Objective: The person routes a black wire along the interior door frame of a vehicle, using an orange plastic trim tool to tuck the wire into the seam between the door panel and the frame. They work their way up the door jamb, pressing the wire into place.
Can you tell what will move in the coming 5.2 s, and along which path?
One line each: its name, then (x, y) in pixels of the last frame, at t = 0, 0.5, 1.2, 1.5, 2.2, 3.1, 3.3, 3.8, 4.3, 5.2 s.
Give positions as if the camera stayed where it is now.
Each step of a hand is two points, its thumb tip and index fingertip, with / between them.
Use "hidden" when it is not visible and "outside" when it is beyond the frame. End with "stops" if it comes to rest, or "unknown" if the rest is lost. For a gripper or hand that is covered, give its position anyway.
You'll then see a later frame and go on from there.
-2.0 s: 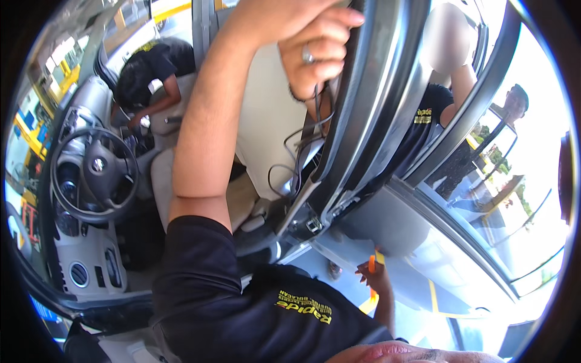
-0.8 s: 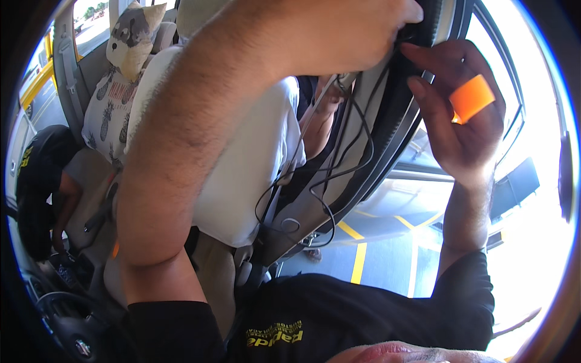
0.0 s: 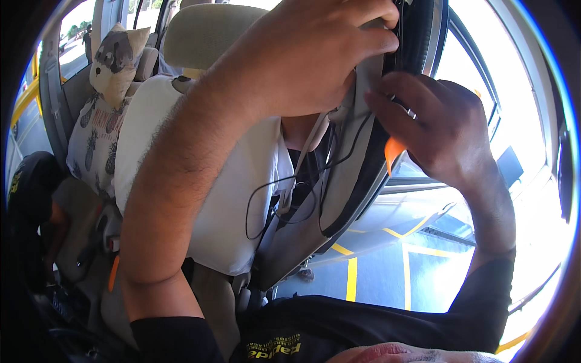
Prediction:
orange plastic trim tool: (396, 150) (426, 103) (403, 119) (410, 102) (399, 100) (417, 77) (415, 79) hidden hidden (346, 221)
thin black wire: (313, 172) (302, 167) (299, 173) (304, 177) (303, 189) (295, 234) (306, 226) (333, 204) (268, 228) (332, 180)
gray pillar trim panel: (356, 132) (359, 119) (356, 122) (355, 127) (350, 135) (374, 108) (373, 106) (350, 174) stops
left hand: (360, 62)/(384, 43) (350, 58)/(378, 52) (378, 54)/(377, 43) (366, 52)/(376, 35) (363, 102)/(370, 60) (369, 171)/(378, 149) (371, 168)/(380, 144) (331, 213)/(330, 206) (241, 266)/(245, 274) (252, 290)/(253, 286)
right hand: (399, 112)/(378, 92) (421, 81)/(403, 70) (410, 106)/(395, 92) (421, 89)/(396, 73) (414, 108)/(403, 99) (415, 116)/(430, 111) (416, 124)/(427, 114) (404, 153)/(409, 134) (398, 185)/(395, 159) (333, 244)/(318, 243)

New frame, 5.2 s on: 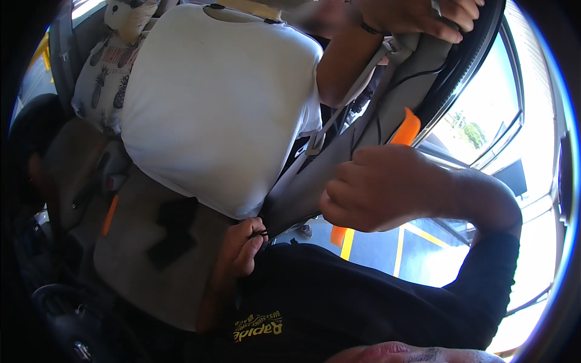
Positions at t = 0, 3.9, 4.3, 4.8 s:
orange plastic trim tool: (377, 172) hidden outside hidden
thin black wire: (363, 127) hidden (505, 34) hidden
gray pillar trim panel: (413, 77) (411, 60) (436, 46) (431, 32)
left hand: (259, 234)/(259, 231) (430, 76)/(444, 63) (464, 91)/(478, 65) (460, 54)/(470, 41)

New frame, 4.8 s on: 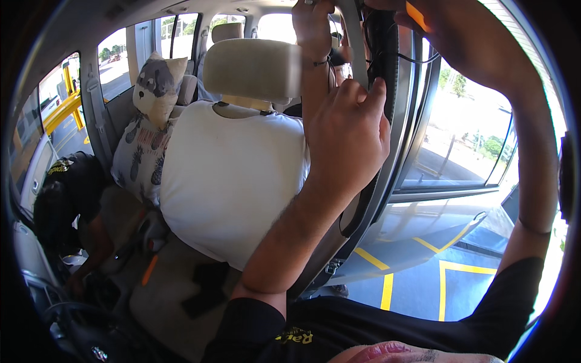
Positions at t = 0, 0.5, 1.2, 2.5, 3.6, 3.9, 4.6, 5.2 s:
orange plastic trim tool: (418, 16) (494, 61) (443, 90) hidden (393, 64) (403, 80) (420, 119) (400, 103)
thin black wire: (409, 59) (425, 67) (402, 83) hidden (377, 74) (380, 68) (382, 85) (375, 91)
gray pillar trim panel: (360, 95) (365, 104) (362, 114) (362, 134) (364, 139) (367, 137) (367, 140) (361, 135)
left hand: (375, 106)/(377, 90) (370, 146)/(371, 140) (369, 155)/(373, 143) (372, 70)/(365, 57) (383, 82)/(372, 50) (384, 72)/(377, 54) (375, 125)/(382, 107) (371, 126)/(371, 125)
right hand: (409, 18)/(389, 6) (463, 68)/(463, 27) (419, 94)/(405, 42) (396, 16)/(397, 1) (401, 64)/(392, 52) (397, 62)/(401, 48) (417, 108)/(400, 92) (395, 116)/(388, 104)

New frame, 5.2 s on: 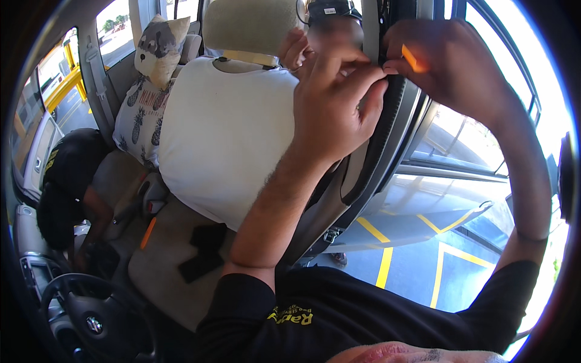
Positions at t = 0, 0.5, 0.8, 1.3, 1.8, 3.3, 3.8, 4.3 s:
orange plastic trim tool: (413, 59) (431, 112) (441, 117) (425, 166) (411, 174) (417, 174) (427, 160) (454, 99)
thin black wire: (383, 41) (388, 16) hidden hidden hidden hidden hidden hidden
gray pillar trim panel: (366, 91) (365, 84) (366, 92) (367, 86) (362, 99) (379, 101) (386, 91) (407, 96)
left hand: (378, 82)/(378, 79) (382, 46)/(372, 15) (384, 28)/(388, 1) (380, 69)/(365, 7) (384, 66)/(388, 16) (384, 99)/(382, 46) (378, 126)/(382, 89) (387, 140)/(396, 114)
right hand: (406, 73)/(398, 58) (400, 117)/(397, 105) (396, 115)/(396, 112) (407, 120)/(407, 113) (415, 133)/(408, 109) (415, 136)/(416, 110) (419, 115)/(399, 97) (437, 117)/(406, 100)

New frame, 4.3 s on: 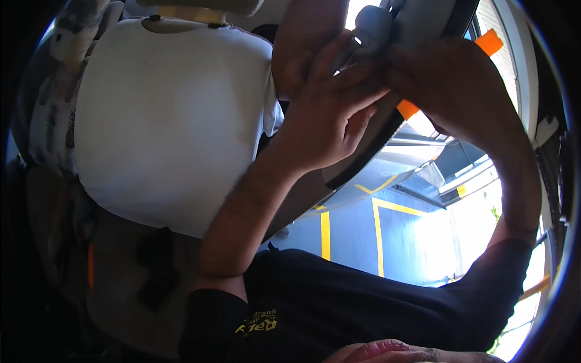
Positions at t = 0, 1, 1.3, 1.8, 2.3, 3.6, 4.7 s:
orange plastic trim tool: (449, 75) (421, 78) (421, 91) (422, 98) (452, 91) (428, 150) (360, 86)
gray pillar trim panel: (399, 64) (376, 68) (397, 41) (382, 63) (379, 67) (368, 120) (342, 86)
left hand: (371, 107)/(388, 80) (353, 171)/(347, 138) (361, 154)/(345, 130) (349, 165)/(340, 146) (368, 171)/(356, 133) (377, 205)/(373, 180) (366, 147)/(350, 135)
right hand: (424, 88)/(399, 67) (392, 99)/(370, 82) (390, 110)/(374, 91) (393, 106)/(375, 90) (421, 98)/(394, 79) (403, 145)/(386, 144) (356, 107)/(339, 85)

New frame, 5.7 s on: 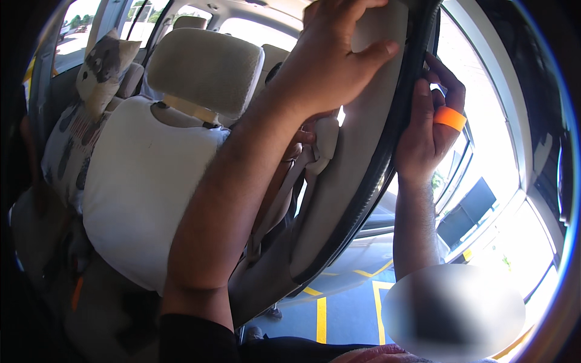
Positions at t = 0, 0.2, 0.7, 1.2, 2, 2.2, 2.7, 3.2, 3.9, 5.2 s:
gray pillar trim panel: (359, 141) (353, 142) (358, 150) (363, 139) (345, 161) stops
gray seat belt: (283, 195) (283, 195) (283, 195) (283, 195) (283, 195) (283, 195) (292, 177) (303, 154) (287, 171) (282, 202)
left hand: (389, 40)/outside (394, 36)/outside (380, 17)/outside (366, 33)/(348, 10) (338, 104)/(333, 73) (329, 138)/(315, 94) (337, 142)/(322, 120) (332, 162)/(304, 145) (287, 185)/(277, 168) (400, 113)/(371, 59)
right hand: (423, 83)/(432, 58) (423, 83)/(431, 58) (426, 81)/(426, 59) (422, 84)/(419, 61) (433, 82)/(424, 55) (433, 81)/(429, 58) (423, 79)/(420, 59) (422, 76)/(420, 55) (426, 78)/(427, 59) (414, 80)/(420, 55)

